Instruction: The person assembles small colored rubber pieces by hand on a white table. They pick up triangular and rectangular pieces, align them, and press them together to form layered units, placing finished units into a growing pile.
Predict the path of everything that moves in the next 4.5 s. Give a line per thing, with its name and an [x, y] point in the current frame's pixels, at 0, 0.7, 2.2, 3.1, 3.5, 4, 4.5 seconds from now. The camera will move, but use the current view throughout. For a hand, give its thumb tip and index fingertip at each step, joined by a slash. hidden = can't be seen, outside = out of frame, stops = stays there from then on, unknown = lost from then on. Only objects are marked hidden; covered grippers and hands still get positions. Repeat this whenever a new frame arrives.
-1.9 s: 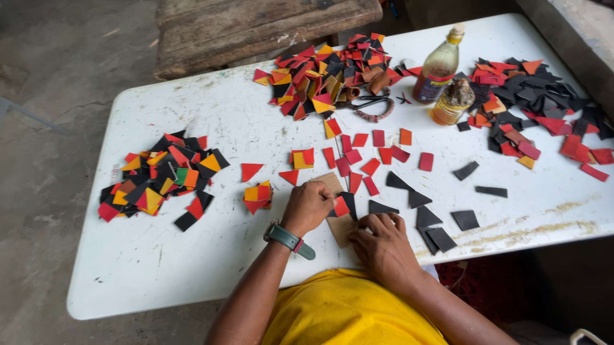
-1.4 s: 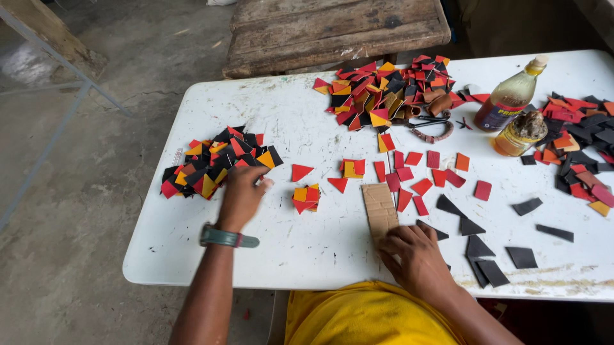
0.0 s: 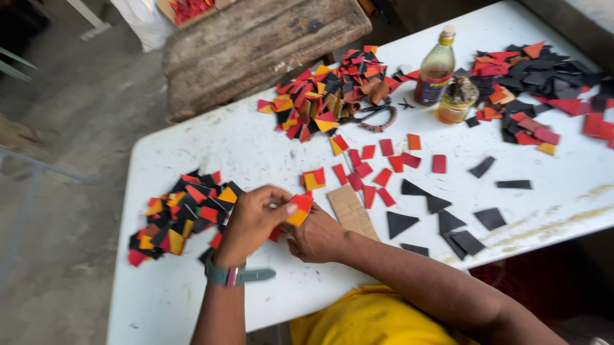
yellow and red rectangular rubber piece: [299, 209] [352, 210] [353, 215] [355, 211] [355, 211] [355, 213] [360, 212]
narrow black rubber strip: [514, 184] [514, 184] [514, 184] [514, 184] [514, 184] [524, 204] [517, 200]
left hand: [293, 208]/[291, 202] [353, 208]/[353, 201] [352, 215]/[346, 193] [358, 210]/[355, 182] [357, 209]/[354, 184] [356, 212]/[351, 190] [357, 217]/[355, 205]
right hand: [298, 245]/[291, 232] [398, 271]/[390, 247] [546, 211]/[560, 208] [568, 203]/[568, 189] [556, 207]/[544, 186] [531, 214]/[526, 190] [532, 217]/[525, 202]

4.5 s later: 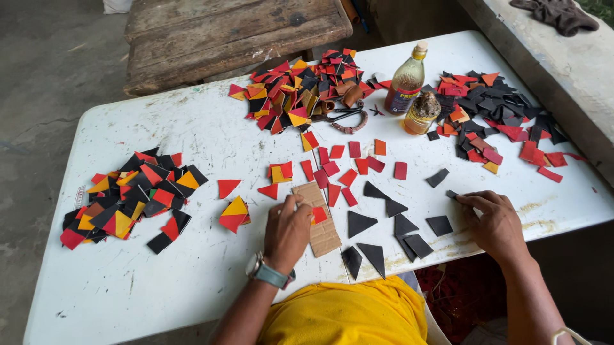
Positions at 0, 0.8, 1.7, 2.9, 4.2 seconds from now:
yellow and red rectangular rubber piece: [316, 216] [312, 214] [312, 214] [312, 214] [294, 225]
narrow black rubber strip: [454, 196] [460, 192] [463, 186] [355, 209] [471, 181]
left hand: [312, 220]/[310, 208] [295, 239]/[290, 231] [294, 237]/[289, 229] [293, 233]/[283, 214] [298, 220]/[299, 215]
right hand: [467, 210]/[460, 197] [486, 191]/[488, 180] [472, 193]/[471, 187] [361, 210]/[355, 185] [481, 179]/[481, 168]

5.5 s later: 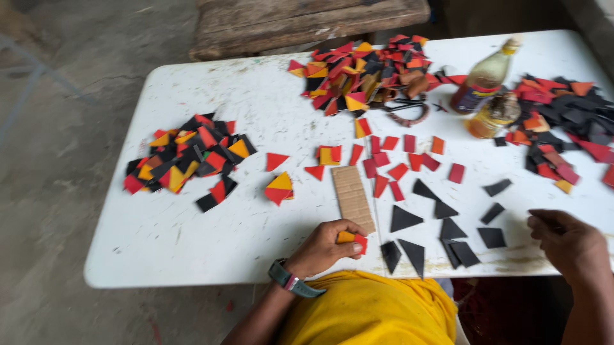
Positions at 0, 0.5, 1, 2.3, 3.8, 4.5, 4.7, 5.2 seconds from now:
yellow and red rectangular rubber piece: [352, 241] [351, 240] [353, 234] [354, 225] [352, 213] stops
black rubber triangle: [422, 190] [422, 190] [422, 190] [422, 190] [379, 206] [370, 209] stops
black rubber trapezoid: [491, 238] [491, 238] [499, 224] [524, 231] [519, 235] stops
left hand: [360, 249]/[366, 238] [358, 244]/[363, 235] [358, 235]/[365, 227] [338, 210]/[356, 203] [354, 205]/[352, 203] stops
right hand: [526, 219]/[529, 213] [499, 245]/[509, 233] [507, 229]/[512, 213] [531, 230]/[539, 221] [376, 200]/[370, 185] [367, 201]/[371, 190] stops

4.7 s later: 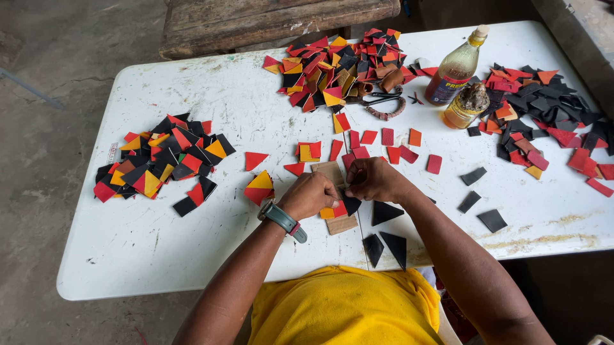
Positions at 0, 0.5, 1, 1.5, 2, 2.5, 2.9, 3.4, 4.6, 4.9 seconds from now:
yellow and red rectangular rubber piece: [333, 211] [332, 210] [334, 211] [331, 206] [337, 203] [340, 202] [339, 202] [337, 203] [331, 198] [333, 197]
black rubber triangle: [351, 204] [351, 206] [351, 205] [349, 202] [351, 200] [366, 204] [365, 199] [363, 200] [355, 197] [357, 197]
left hand: [337, 205]/[334, 203] [336, 205]/[334, 203] [338, 201]/[333, 199] [312, 184]/[309, 184] [345, 211]/[336, 194] [350, 208]/[352, 197] [352, 210]/[350, 196] [353, 207]/[348, 194] [345, 198]/[345, 192] [344, 209]/[333, 182]
right hand: [347, 195]/[351, 185] [347, 200]/[351, 185] [350, 187]/[351, 185] [371, 164]/[370, 165] [358, 208]/[361, 193] [368, 212]/[366, 206] [368, 210]/[365, 198] [362, 211]/[361, 198] [354, 202]/[354, 201] [357, 211]/[352, 195]

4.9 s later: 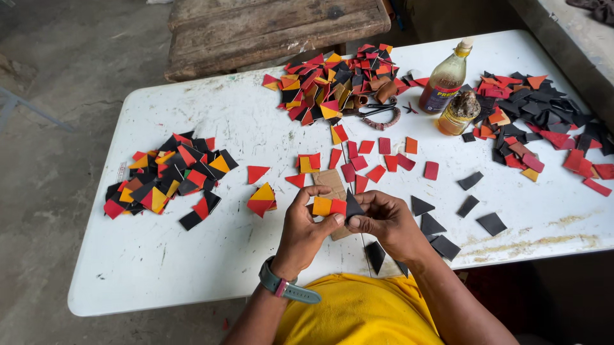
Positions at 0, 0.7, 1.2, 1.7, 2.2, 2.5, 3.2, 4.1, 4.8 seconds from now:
yellow and red rectangular rubber piece: [329, 207] [337, 222] [194, 193] [189, 208] stops
black rubber triangle: [353, 206] [356, 216] [215, 188] [192, 222] stops
yellow and red two-triangle rubber piece: [261, 200] [261, 200] [261, 200] [263, 198] [272, 217] [270, 222] [326, 211] [335, 211] [339, 208]
left hand: [341, 219]/[331, 193] [341, 218]/[343, 213] [205, 193]/[189, 181] [263, 198]/[257, 188] [274, 216]/[269, 213] [270, 221]/[265, 220] [330, 207]/[332, 198] [336, 200]/[332, 187] [338, 202]/[332, 176]
right hand: [355, 220]/[350, 205] [356, 220]/[354, 217] [381, 214]/[381, 198] [374, 226]/[371, 215] [303, 221]/[299, 181] [289, 229]/[277, 194] [349, 307]/[336, 281] [463, 235]/[464, 219] [526, 213]/[531, 200]

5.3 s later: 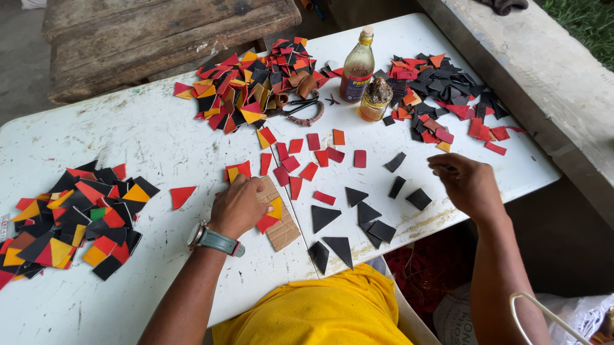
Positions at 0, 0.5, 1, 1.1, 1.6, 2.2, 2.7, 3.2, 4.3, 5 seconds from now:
slightly curved black rubber strip: [395, 162] [395, 163] [394, 166] [391, 160] [314, 186] [304, 200] [303, 203] [303, 204] [297, 210] [305, 213]
yellow and red two-triangle rubber piece: [271, 214] [271, 214] [268, 218] [268, 219] [271, 210] [275, 211] [276, 213] [277, 213] [276, 219] [282, 226]
left hand: [269, 208]/[259, 188] [269, 209]/[259, 188] [266, 214]/[255, 192] [266, 213]/[256, 192] [275, 213]/[264, 207] [288, 220]/[278, 202] [288, 222]/[277, 203] [290, 223]/[279, 203] [286, 226]/[281, 208] [288, 211]/[287, 198]
right hand: [437, 169]/[432, 159] [398, 156]/[408, 150] [394, 168]/[403, 161] [390, 162]/[396, 156] [312, 193]/[311, 186] [306, 214]/[301, 198] [305, 217]/[299, 198] [303, 218]/[297, 199] [297, 225]/[291, 201] [304, 203]/[305, 201]

